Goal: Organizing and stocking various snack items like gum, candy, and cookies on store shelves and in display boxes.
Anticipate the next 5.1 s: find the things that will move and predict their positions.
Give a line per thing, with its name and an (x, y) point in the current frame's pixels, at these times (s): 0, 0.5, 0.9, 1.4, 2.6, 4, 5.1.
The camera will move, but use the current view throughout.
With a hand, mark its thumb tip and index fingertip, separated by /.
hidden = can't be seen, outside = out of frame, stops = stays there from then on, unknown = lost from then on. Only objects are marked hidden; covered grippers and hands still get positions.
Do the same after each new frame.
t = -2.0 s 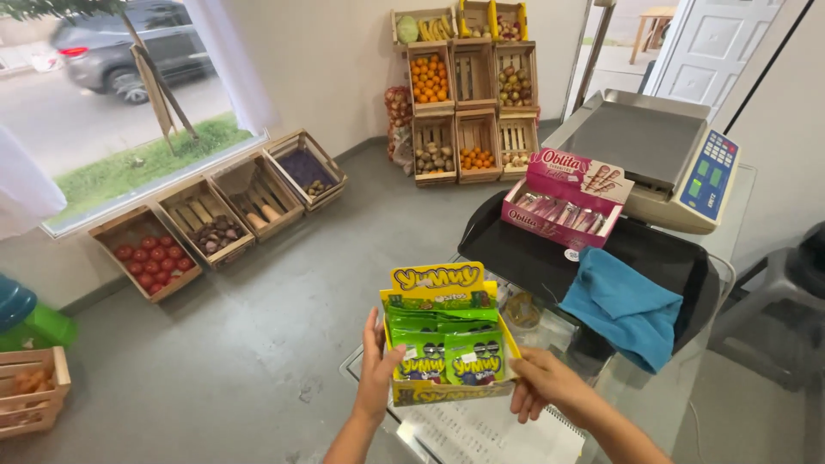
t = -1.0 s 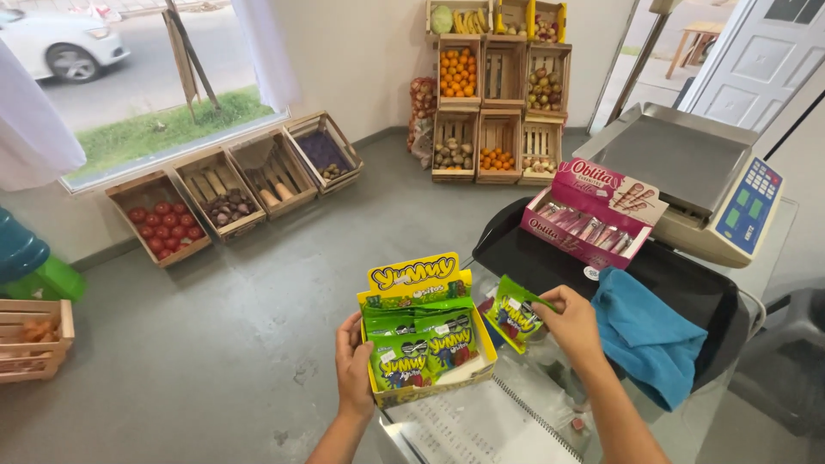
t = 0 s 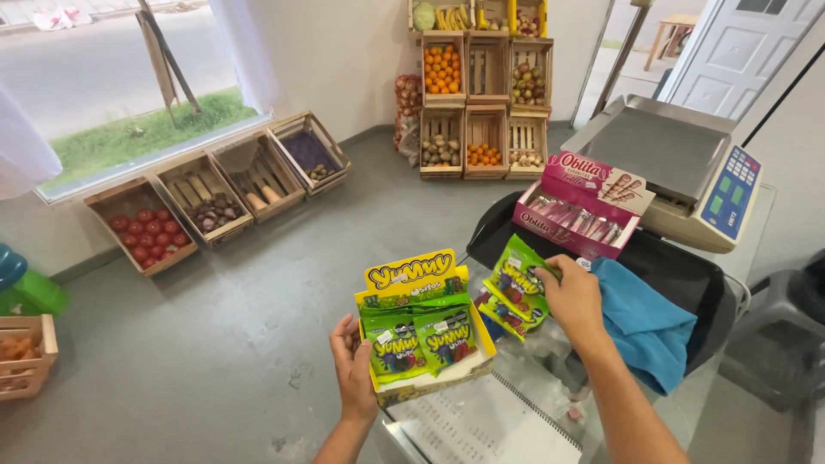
yellow Yummy display box: (421, 330) (422, 331) (423, 332) (422, 330) (422, 333) (404, 329) (379, 351)
green Yummy gummy packet: (520, 277) (545, 289) (545, 289) hidden hidden hidden hidden
green Yummy gummy packet: (446, 338) (448, 344) (462, 292) (503, 292) stops
green Yummy gummy packet: hidden hidden (445, 330) (445, 330) (530, 301) hidden (540, 290)
green Yummy gummy packet: (394, 348) (394, 348) (394, 348) (394, 348) (394, 348) (524, 342) (535, 359)
green Yummy gummy packet: hidden hidden hidden hidden (432, 318) (432, 318) (399, 335)
left hand: (364, 342)/(354, 320) (366, 344)/(354, 322) (364, 344)/(352, 322) (366, 344)/(355, 322) (366, 345)/(357, 322) (351, 356)/(355, 327) (325, 381)/(327, 348)
right hand: (539, 271)/(542, 271) (458, 319)/(459, 310) (480, 285)/(485, 290) (519, 278)/(524, 276) (540, 290)/(544, 292) (523, 286)/(509, 282) (426, 324)/(412, 310)

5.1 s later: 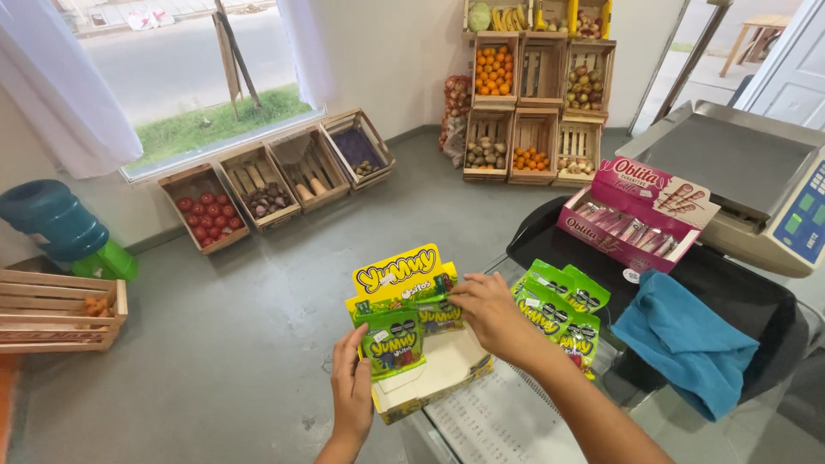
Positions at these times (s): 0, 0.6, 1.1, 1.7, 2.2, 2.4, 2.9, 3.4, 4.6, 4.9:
yellow Yummy display box: (415, 335) (434, 334) (458, 336) (459, 341) (450, 333) (452, 336) (454, 334) (452, 335) (455, 338) (440, 327)
blue cleaning cloth: (686, 340) (686, 340) (686, 340) (686, 340) (686, 340) (686, 340) (686, 340) (686, 340) (679, 325) (727, 346)
green Yummy gummy packet: (440, 313) (591, 285) (599, 297) (599, 297) (599, 297) (599, 297) (599, 297) (599, 297) hidden hidden
green Yummy gummy packet: (392, 344) (392, 344) (392, 344) (441, 355) (588, 338) (597, 339) (607, 377) stops
green Yummy gummy packet: hidden hidden hidden hidden (423, 332) (423, 332) (423, 332) (433, 336) (596, 320) (596, 320)
left hand: (363, 356)/(367, 326) (381, 348)/(386, 322) (410, 355)/(410, 320) (414, 361)/(410, 326) (410, 355)/(406, 324) (409, 356)/(406, 324) (409, 360)/(405, 323) (408, 360)/(397, 329) (411, 346)/(398, 318) (399, 350)/(394, 323)
right hand: (463, 314)/(450, 299) (616, 281)/(614, 279) (561, 300)/(564, 293) (445, 342)/(447, 333) (595, 316)/(585, 313) (599, 322)/(600, 312) (553, 307)/(552, 299) (448, 317)/(452, 319) (685, 330)/(695, 318) (694, 346)/(737, 344)

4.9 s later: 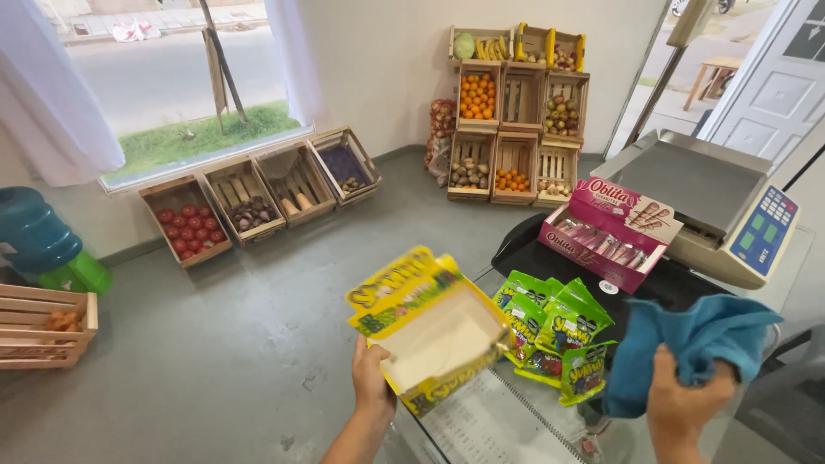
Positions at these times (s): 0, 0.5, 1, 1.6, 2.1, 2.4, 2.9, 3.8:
yellow Yummy display box: (429, 331) (424, 310) (421, 320) (449, 332) (442, 326) (429, 323) (408, 297) (441, 354)
blue cleaning cloth: (690, 345) (485, 328) (458, 341) (541, 293) (529, 271) (490, 318) (480, 360) (503, 359)
left hand: (390, 353)/(384, 327) (420, 374)/(405, 328) (422, 369)/(430, 348) (436, 391)/(462, 376) (430, 436)/(433, 419) (422, 396)/(418, 386) (381, 346)/(369, 327) (390, 342)/(427, 344)
right hand: (662, 347)/(698, 345) (476, 362)/(483, 316) (464, 394)/(459, 357) (516, 329)/(518, 315) (509, 303)/(496, 302) (487, 308)/(477, 298) (493, 356)/(498, 345) (488, 349)/(498, 328)

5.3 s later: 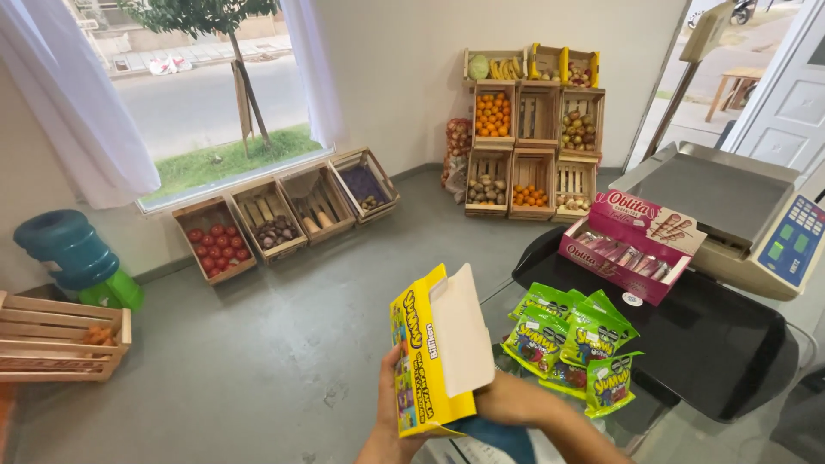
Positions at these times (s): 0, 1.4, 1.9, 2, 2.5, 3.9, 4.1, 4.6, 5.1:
yellow Yummy display box: (441, 351) (458, 333) (454, 347) (451, 348) (478, 357) (451, 353) (456, 351) stops
blue cleaning cloth: (500, 436) (479, 410) (500, 380) (562, 351) (660, 347) (620, 342) stops
green Yummy gummy packet: (610, 384) (610, 384) (610, 384) (610, 384) (610, 384) (427, 343) stops
green Yummy gummy packet: (594, 333) (594, 333) (594, 333) (594, 333) (594, 333) (594, 333) (594, 333) (594, 341) (484, 343)
left hand: (405, 343)/(431, 342) (449, 368)/(393, 331) (406, 338)/(407, 335) (401, 349)/(401, 353) (420, 353)/(429, 353) (418, 332)/(423, 332) (416, 333)/(417, 327) (417, 327)/(419, 322) (418, 327)/(423, 323)
right hand: (460, 392)/(439, 368) (465, 404)/(438, 386) (507, 376)/(490, 347) (566, 345)/(557, 323) (653, 361)/(658, 333) (439, 340)/(462, 346) (501, 328)/(507, 326) (610, 332)/(615, 327) (489, 325)/(488, 318)

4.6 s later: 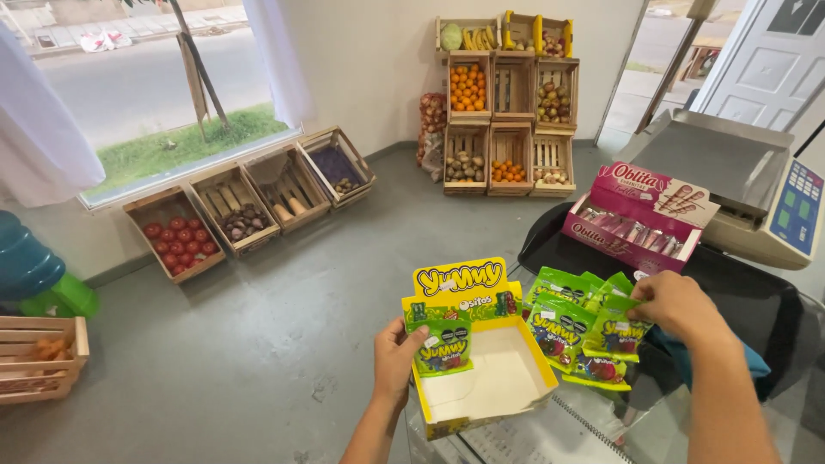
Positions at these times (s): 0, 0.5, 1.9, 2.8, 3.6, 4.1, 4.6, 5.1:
green Yummy gummy packet: (599, 370) (599, 370) (599, 370) (599, 370) (599, 370) (599, 370) (593, 355) (553, 303)
green Yummy gummy packet: (557, 330) (557, 330) (557, 330) (557, 330) (586, 306) (494, 356) (493, 350) (493, 350)
green Yummy gummy packet: (616, 294) (616, 294) (563, 286) (446, 361) (441, 355) stops
green Yummy gummy packet: (617, 329) (507, 343) (492, 348) (492, 348) (492, 348) hidden hidden hidden
right hand: (632, 318)/(638, 312) (507, 321)/(505, 314) (586, 277)/(577, 265) (455, 335)/(458, 336) (588, 284)/(581, 279) (509, 327)/(505, 325) (588, 327)/(588, 306) (573, 291)/(566, 284)

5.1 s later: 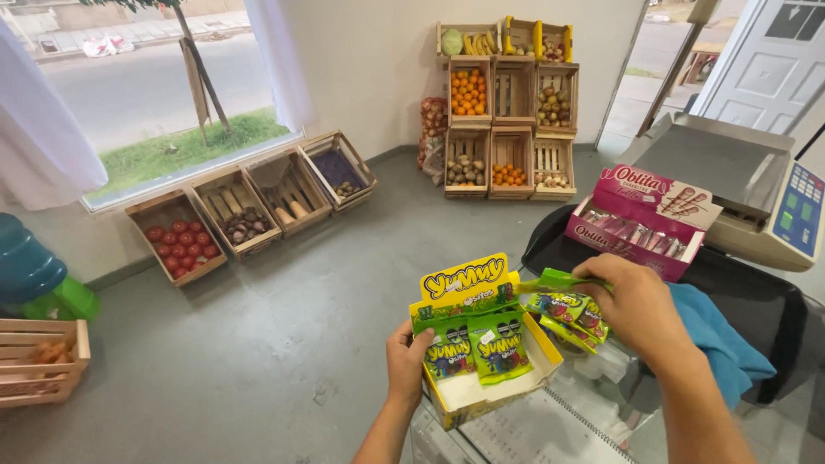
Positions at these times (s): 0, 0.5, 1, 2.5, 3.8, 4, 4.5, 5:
green Yummy gummy packet: (560, 294) (560, 294) (560, 294) (504, 360) (514, 381) hidden hidden hidden
green Yummy gummy packet: (603, 304) (603, 304) (603, 304) (603, 304) (511, 343) (474, 377) (451, 375) (451, 375)
green Yummy gummy packet: (563, 302) (462, 371) (454, 374) (455, 369) (455, 369) hidden hidden hidden
left hand: (433, 330)/(438, 323) (431, 331)/(437, 324) (428, 332)/(439, 318) (436, 332)/(439, 322) (434, 334)/(437, 325) (433, 332)/(436, 325) (429, 329)/(434, 323) (513, 417)/(499, 389)
right hand: (582, 290)/(575, 283) (465, 354)/(464, 343) (445, 358)/(456, 347) (526, 341)/(532, 343) (539, 316)/(534, 321) (492, 357)/(490, 353) (536, 311)/(534, 299) (595, 318)/(597, 313)

